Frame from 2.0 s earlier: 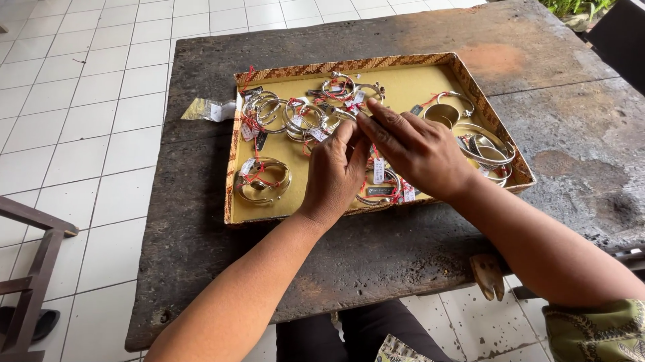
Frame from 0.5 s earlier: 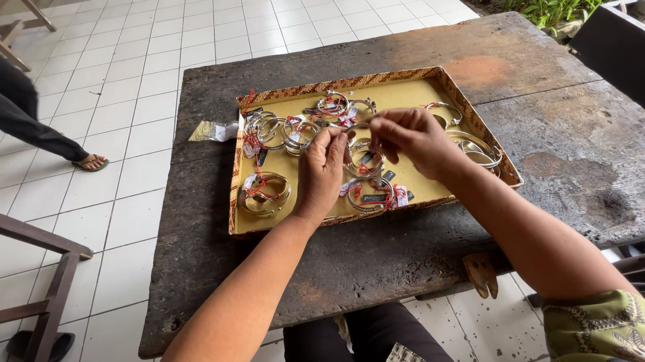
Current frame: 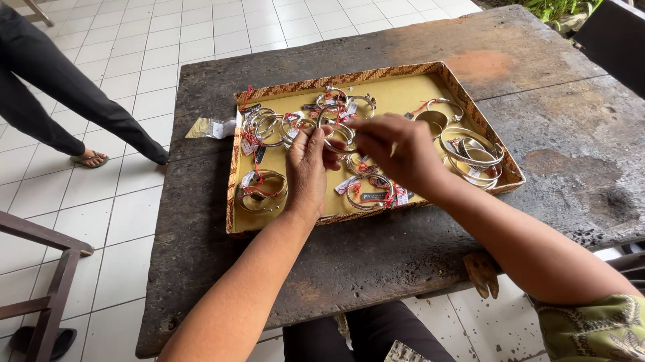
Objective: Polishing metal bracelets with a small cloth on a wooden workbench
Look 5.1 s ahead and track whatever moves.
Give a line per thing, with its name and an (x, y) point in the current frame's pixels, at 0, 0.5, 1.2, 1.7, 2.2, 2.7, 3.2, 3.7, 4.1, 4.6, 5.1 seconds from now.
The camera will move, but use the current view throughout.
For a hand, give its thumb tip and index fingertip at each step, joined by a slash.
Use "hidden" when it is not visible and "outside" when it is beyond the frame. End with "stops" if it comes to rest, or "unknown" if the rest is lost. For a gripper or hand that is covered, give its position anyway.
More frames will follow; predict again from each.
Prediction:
silver bangle with tag: (338, 130) (350, 127) (339, 134) (364, 137) (366, 145) (357, 136) (358, 134) (360, 132) (369, 127) (364, 140) (367, 142)
small maroon polishing cloth: hidden (372, 123) (382, 107) (389, 96) (387, 109) (363, 126) (343, 120) (359, 123) (368, 125) (373, 127) (373, 150)
left hand: (319, 128)/(330, 129) (338, 125)/(341, 130) (345, 134)/(348, 146) (349, 136)/(355, 149) (355, 139)/(358, 151) (348, 131)/(355, 144) (347, 136)/(351, 148) (354, 135)/(353, 143) (358, 142)/(371, 150) (358, 144)/(363, 155) (367, 144)/(378, 162)
right hand: (354, 139)/(351, 127) (362, 136)/(358, 125) (344, 146)/(328, 123) (386, 102)/(375, 94) (378, 108)/(372, 99) (368, 131)/(367, 130) (345, 150)/(342, 136) (364, 123)/(355, 116) (374, 117)/(364, 111) (367, 125)/(356, 117) (368, 126)/(355, 124)

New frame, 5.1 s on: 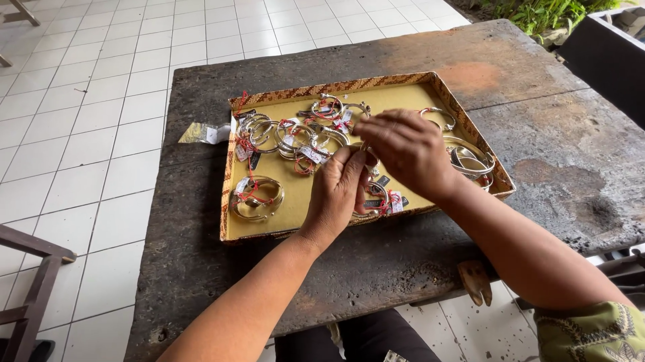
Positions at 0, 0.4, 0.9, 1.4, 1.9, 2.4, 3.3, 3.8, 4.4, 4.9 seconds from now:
silver bangle with tag: (364, 150) (356, 155) (370, 164) (356, 155) (365, 160) (375, 165) (378, 144) (364, 142) (377, 143) (374, 144)
small maroon polishing cloth: (370, 158) (369, 181) (403, 178) (374, 144) (373, 170) (376, 148) (359, 131) (361, 130) (361, 122) (356, 126)
left hand: (364, 152)/(373, 170) (339, 140)/(350, 155) (363, 153)/(367, 169) (339, 144)/(350, 172) (376, 164)/(379, 184) (371, 159)/(380, 176) (378, 164)/(380, 181) (360, 151)/(368, 174) (374, 160)/(379, 172) (364, 157)/(375, 175)
right hand: (365, 134)/(352, 132) (360, 172)/(364, 183) (380, 158)/(391, 185) (373, 112)/(366, 154) (371, 137)/(395, 158) (377, 115)/(381, 155) (373, 131)/(368, 125) (374, 128)/(366, 119) (368, 128)/(360, 118) (356, 148)/(345, 150)

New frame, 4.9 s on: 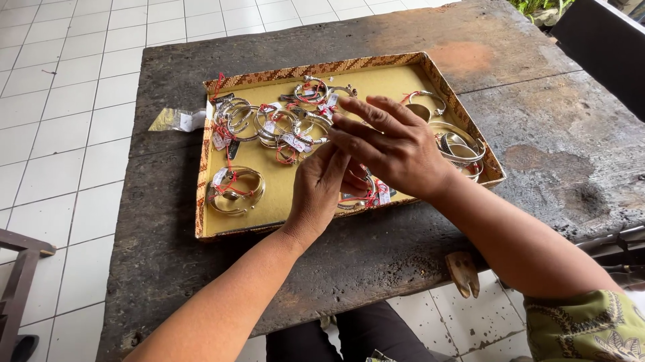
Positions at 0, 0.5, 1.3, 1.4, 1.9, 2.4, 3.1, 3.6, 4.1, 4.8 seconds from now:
silver bangle with tag: (362, 131) (358, 132) (357, 132) (358, 146) (354, 129) (356, 129) (342, 137) (354, 153) (336, 156) (342, 142)
small maroon polishing cloth: (342, 112) (338, 116) (341, 117) (341, 117) (341, 119) (340, 119) (339, 122) (379, 138) (348, 168) (355, 168)
left hand: (351, 146)/(362, 164) (356, 148)/(364, 164) (354, 148)/(366, 166) (356, 149)/(366, 169) (350, 145)/(362, 162) (350, 149)/(361, 168) (340, 146)/(355, 166) (326, 138)/(337, 161) (358, 153)/(336, 158) (355, 150)/(348, 169)
right hand: (341, 136)/(330, 138) (362, 112)/(348, 104) (363, 114)/(350, 101) (354, 121)/(339, 122) (362, 112)/(349, 103) (357, 115)/(351, 109) (351, 119)/(335, 112) (380, 139)/(366, 146) (353, 174)/(349, 181) (364, 166)/(359, 160)

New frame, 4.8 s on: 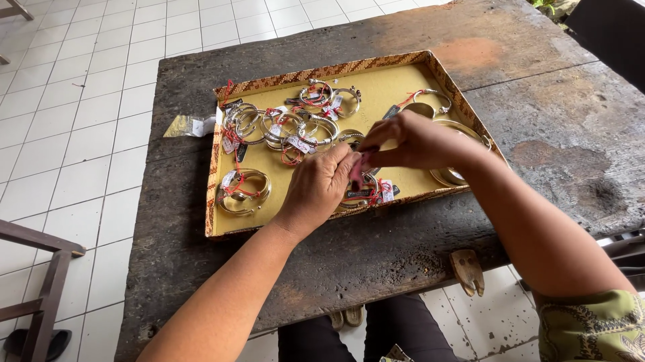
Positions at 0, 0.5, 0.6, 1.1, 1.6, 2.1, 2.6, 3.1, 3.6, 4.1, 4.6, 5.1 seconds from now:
silver bangle with tag: (342, 144) (347, 135) (359, 134) (353, 143) (355, 140) (357, 127) (342, 142) (343, 140) (344, 137) (345, 134) (336, 128) (352, 125)
small maroon polishing cloth: (358, 169) (345, 128) (348, 121) (345, 126) (341, 132) (343, 115) (350, 158) (359, 171) (353, 162) (364, 111) (356, 112) (357, 112)
left hand: (356, 151)/(350, 170) (339, 142)/(353, 167) (353, 150)/(365, 166) (354, 149)/(370, 167) (352, 154)/(361, 168) (347, 147)/(362, 163) (338, 146)/(352, 161) (351, 159)/(360, 172) (338, 151)/(352, 167) (317, 134)/(326, 164) (302, 131)/(318, 157) (329, 140)/(341, 170)
right hand: (366, 167)/(361, 161) (352, 127)/(346, 123) (358, 124)/(355, 124) (345, 130)/(332, 122) (355, 125)/(342, 118) (363, 113)/(355, 103) (356, 153)/(352, 149) (361, 170)/(368, 183) (363, 159)/(366, 176) (378, 109)/(361, 111) (380, 121)/(348, 110) (368, 127)/(364, 124)

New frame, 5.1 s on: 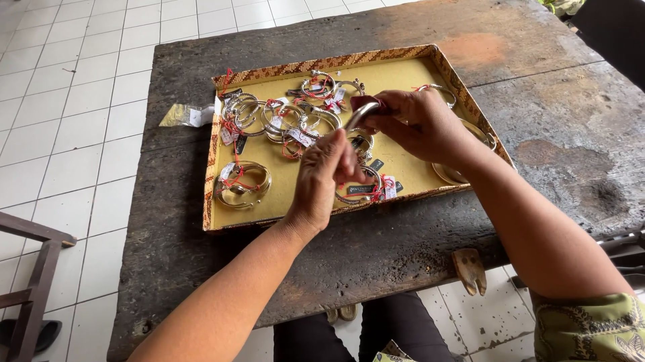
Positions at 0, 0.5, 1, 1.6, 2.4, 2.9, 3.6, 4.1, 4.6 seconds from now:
silver bangle with tag: (359, 119) (348, 135) (356, 114) (368, 121) (371, 133) (373, 129) (371, 127) (365, 135) (382, 125)
small maroon polishing cloth: (365, 106) (366, 109) (368, 112) (389, 113) (380, 117) (383, 115) (380, 121) (385, 117) (392, 112)
left hand: (336, 134)/(347, 165) (351, 141)/(368, 166) (330, 133)/(354, 142) (350, 134)/(370, 149) (360, 145)/(377, 151) (359, 142)/(373, 149) (358, 142)/(370, 150) (356, 142)/(369, 150) (365, 144)/(379, 146)
right hand: (375, 121)/(371, 118) (360, 125)/(344, 119) (360, 118)/(357, 126) (381, 85)/(367, 118) (381, 92)/(396, 131) (381, 89)/(382, 129) (376, 85)/(370, 131) (372, 97)/(376, 137) (384, 74)/(385, 124)

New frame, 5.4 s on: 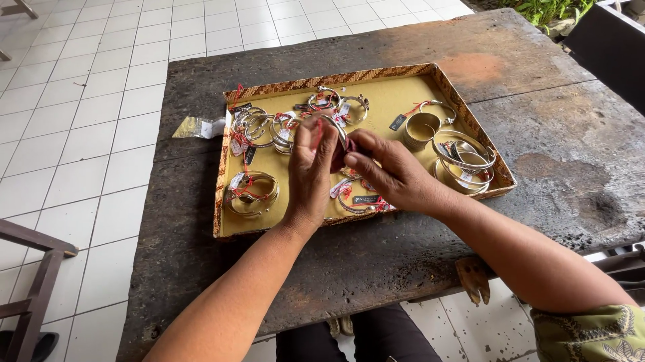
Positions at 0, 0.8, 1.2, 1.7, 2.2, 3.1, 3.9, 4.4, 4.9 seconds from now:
silver bangle with tag: (334, 133) (352, 116) (365, 115) (359, 133) (354, 131) (359, 131) (339, 144) (349, 144) (350, 145)
small maroon polishing cloth: (342, 153) (357, 120) (371, 112) (373, 119) (374, 126) (373, 124) (367, 126) (363, 127) (378, 106)
left hand: (335, 127)/(333, 117) (325, 137)/(325, 105) (340, 136)/(355, 131) (352, 138)/(368, 146) (342, 137)/(356, 136) (353, 145)/(361, 148) (316, 129)/(325, 121) (334, 137)/(341, 131) (333, 137)/(343, 128)
right hand: (347, 158)/(338, 156) (358, 122)/(351, 131) (368, 114)/(363, 115) (372, 119)/(365, 109) (373, 109)/(377, 134) (368, 125)/(369, 124) (354, 136)/(348, 156) (360, 134)/(359, 132) (388, 91)/(365, 106)

